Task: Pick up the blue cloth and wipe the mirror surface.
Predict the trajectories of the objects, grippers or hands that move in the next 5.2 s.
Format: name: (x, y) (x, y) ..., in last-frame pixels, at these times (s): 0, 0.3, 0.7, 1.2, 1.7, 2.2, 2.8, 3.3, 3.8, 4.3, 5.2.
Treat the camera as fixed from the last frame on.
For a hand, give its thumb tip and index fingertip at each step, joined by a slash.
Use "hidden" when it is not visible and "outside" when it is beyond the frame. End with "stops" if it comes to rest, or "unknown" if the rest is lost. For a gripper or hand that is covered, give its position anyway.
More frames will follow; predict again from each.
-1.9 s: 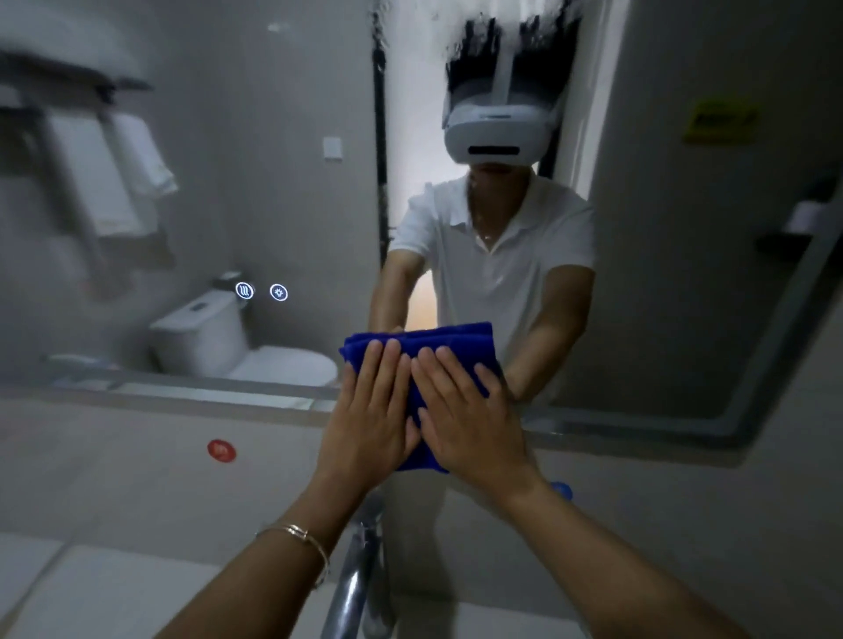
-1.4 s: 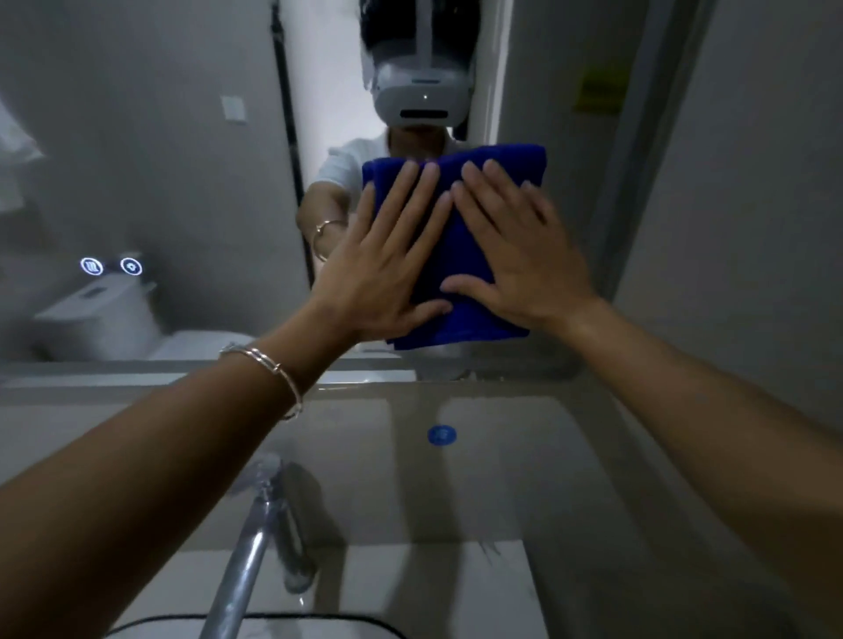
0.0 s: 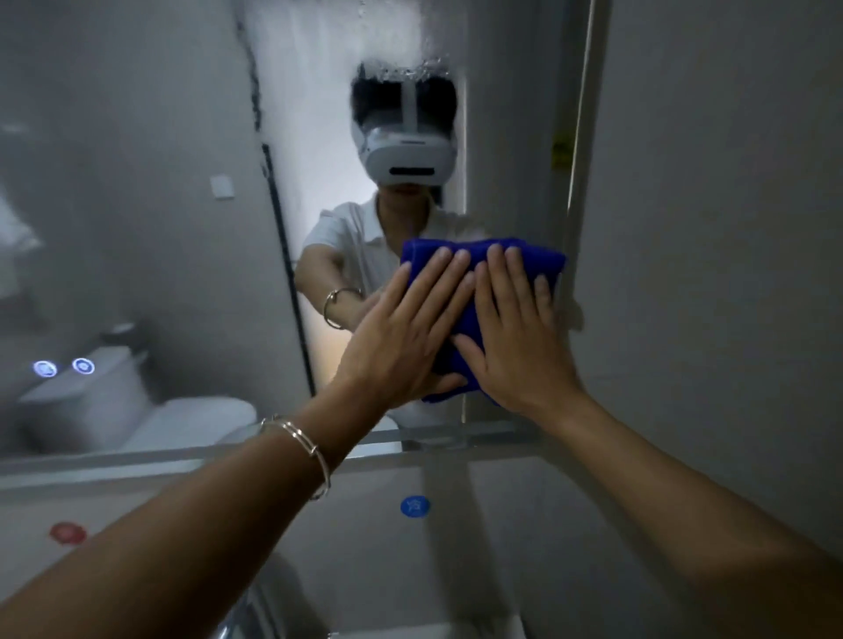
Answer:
folded blue cloth: (478, 314) (358, 398) (173, 434) outside outside outside (102, 196) (106, 200) (106, 214) (109, 211) (139, 190)
left hand: (472, 363)/(468, 267) (351, 450)/(341, 373) (142, 469)/(138, 430) outside outside outside (95, 196)/(72, 111) (91, 195)/(53, 108) (95, 212)/(58, 131) (98, 212)/(65, 134) (125, 166)/(90, 84)
right hand: (458, 328)/(488, 257) (342, 440)/(349, 362) (172, 477)/(151, 418) outside outside outside (98, 170)/(81, 88) (92, 173)/(89, 100) (99, 194)/(83, 118) (99, 192)/(86, 116) (137, 162)/(127, 93)

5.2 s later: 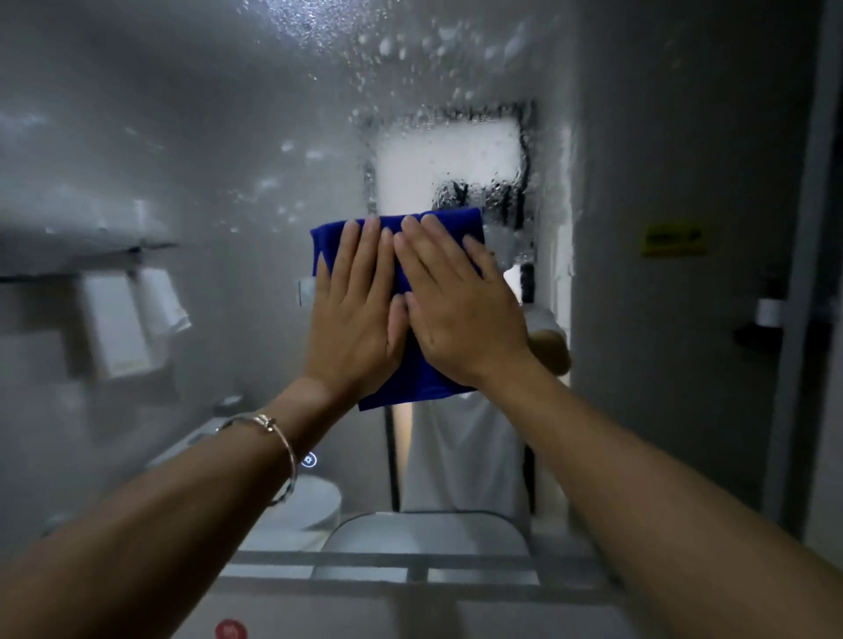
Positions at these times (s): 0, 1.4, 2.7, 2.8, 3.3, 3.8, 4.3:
folded blue cloth: (402, 306) (709, 271) (345, 275) (294, 277) (43, 300) outside outside
left hand: (398, 287)/(381, 224) (741, 251)/(741, 177) (319, 261)/(316, 193) (265, 263)/(260, 197) (16, 293)/outside outside outside
right hand: (409, 284)/(407, 229) (744, 251)/(771, 181) (337, 252)/(345, 192) (284, 255)/(292, 194) (19, 278)/(26, 224) outside outside

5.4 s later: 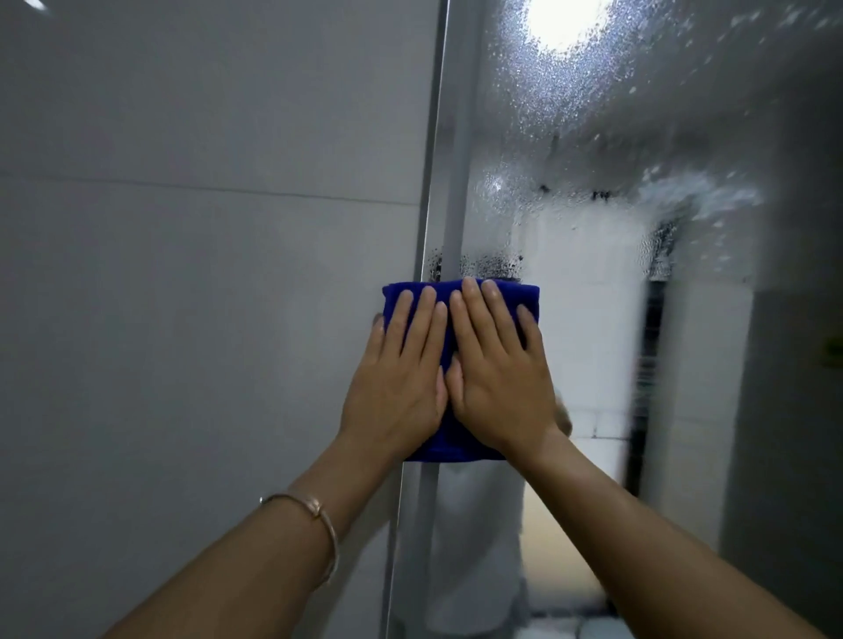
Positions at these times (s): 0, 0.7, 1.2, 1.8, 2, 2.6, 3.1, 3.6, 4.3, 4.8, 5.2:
folded blue cloth: (458, 370) (467, 345) (497, 296) (537, 175) (559, 334) (642, 161) (656, 337) (734, 145) (798, 333) outside outside
left hand: (439, 362)/(431, 301) (452, 336)/(439, 277) (480, 293)/(472, 233) (532, 166)/(522, 101) (551, 328)/(545, 265) (646, 149)/(643, 79) (651, 337)/(646, 270) (756, 132)/(754, 59) (822, 333)/(807, 263) outside outside
right hand: (458, 348)/(464, 292) (469, 325)/(478, 272) (505, 288)/(520, 237) (549, 157)/(563, 102) (566, 328)/(584, 271) (666, 142)/(679, 83) (670, 332)/(691, 273) (769, 127)/(791, 64) (829, 332)/outside outside outside

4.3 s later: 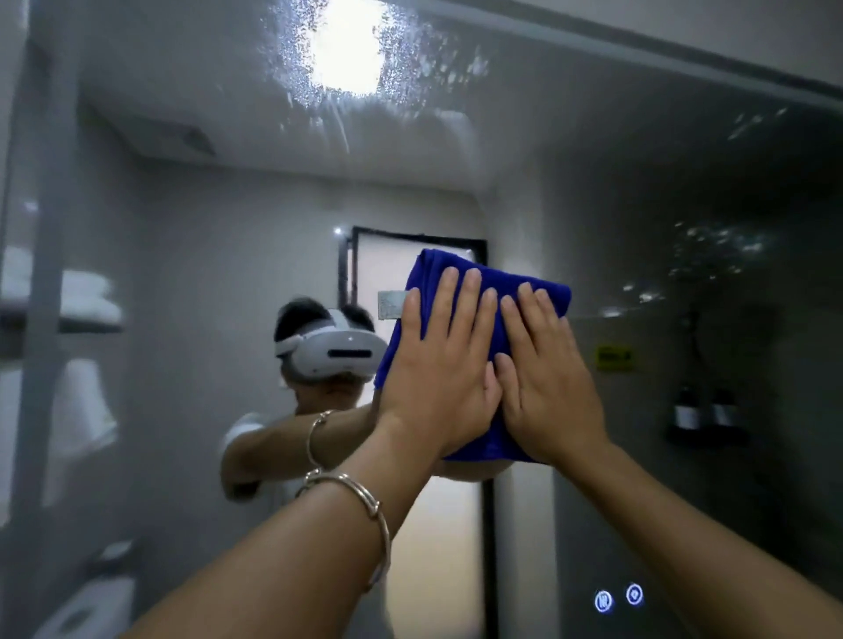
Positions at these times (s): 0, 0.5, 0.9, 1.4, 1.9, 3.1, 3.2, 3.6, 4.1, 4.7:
folded blue cloth: (477, 358) (513, 172) (526, 260) (545, 355) (617, 194) (696, 222) (695, 214) (707, 254) (730, 340) (759, 310)
left hand: (488, 357)/(475, 290) (526, 154)/(515, 95) (540, 249)/(526, 189) (553, 353)/(532, 298) (642, 178)/(631, 122) (720, 213)/(718, 156) (721, 202)/(718, 146) (730, 252)/(705, 206) (745, 344)/(718, 295) (775, 316)/(747, 267)
right hand: (497, 355)/(512, 298) (534, 148)/(541, 99) (544, 247)/(556, 194) (568, 347)/(570, 298) (643, 178)/(646, 134) (722, 209)/(722, 166) (726, 195)/(726, 152) (746, 242)/(730, 205) (756, 311)/(738, 269) (788, 289)/(770, 253)

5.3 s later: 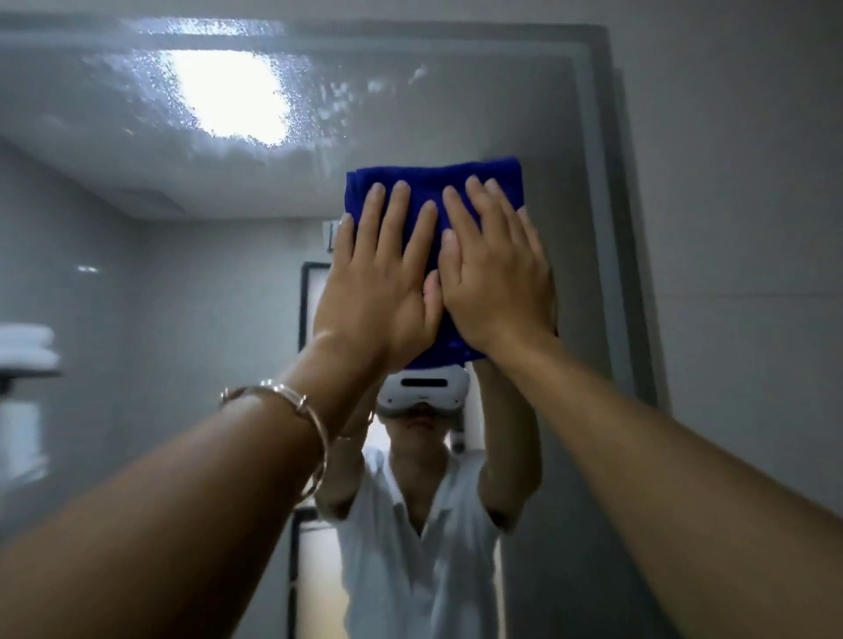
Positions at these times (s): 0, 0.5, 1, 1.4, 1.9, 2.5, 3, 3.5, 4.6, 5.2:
folded blue cloth: (435, 264) (527, 425) (574, 303) (587, 265) (602, 406) (486, 404) (135, 513) outside outside outside
left hand: (436, 265)/(420, 203) (528, 428)/(511, 362) (585, 310)/(559, 250) (604, 262)/(583, 200) (619, 428)/(594, 352) (467, 430)/(459, 351) (92, 546)/(94, 462) outside outside outside
right hand: (452, 227)/(455, 186) (540, 385)/(540, 337) (595, 277)/(593, 235) (608, 227)/(610, 183) (622, 381)/(627, 329) (476, 379)/(491, 320) (86, 505)/(127, 419) outside outside outside

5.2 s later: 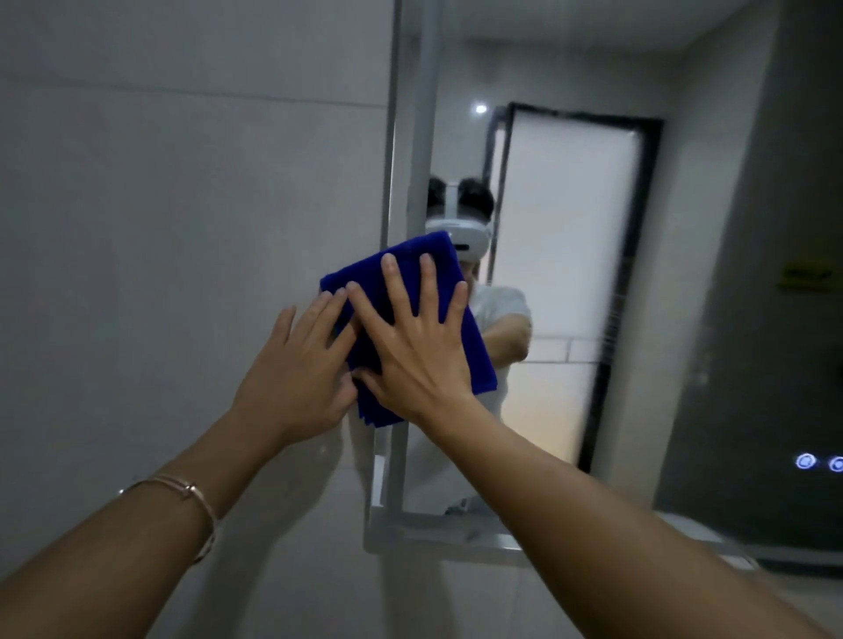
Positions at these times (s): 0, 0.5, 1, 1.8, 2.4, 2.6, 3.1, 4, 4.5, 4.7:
folded blue cloth: (410, 328) (538, 312) (583, 330) (656, 364) (720, 405) (656, 324) (715, 412) (599, 50) outside outside
left hand: (352, 376)/(352, 315) (417, 333)/(422, 284) (514, 336)/(515, 271) (595, 302)/(576, 250) (604, 324)/(582, 276) (658, 293)/(640, 233) (587, 322)/(560, 273) (462, 103)/(440, 29) (458, 114)/(431, 37) (456, 114)/(427, 42)
right hand: (360, 365)/(364, 280) (528, 328)/(526, 278) (523, 337)/(546, 271) (598, 357)/(635, 293) (672, 383)/(710, 339) (590, 327)/(605, 265) (658, 398)/(702, 343) (531, 51)/outside outside outside

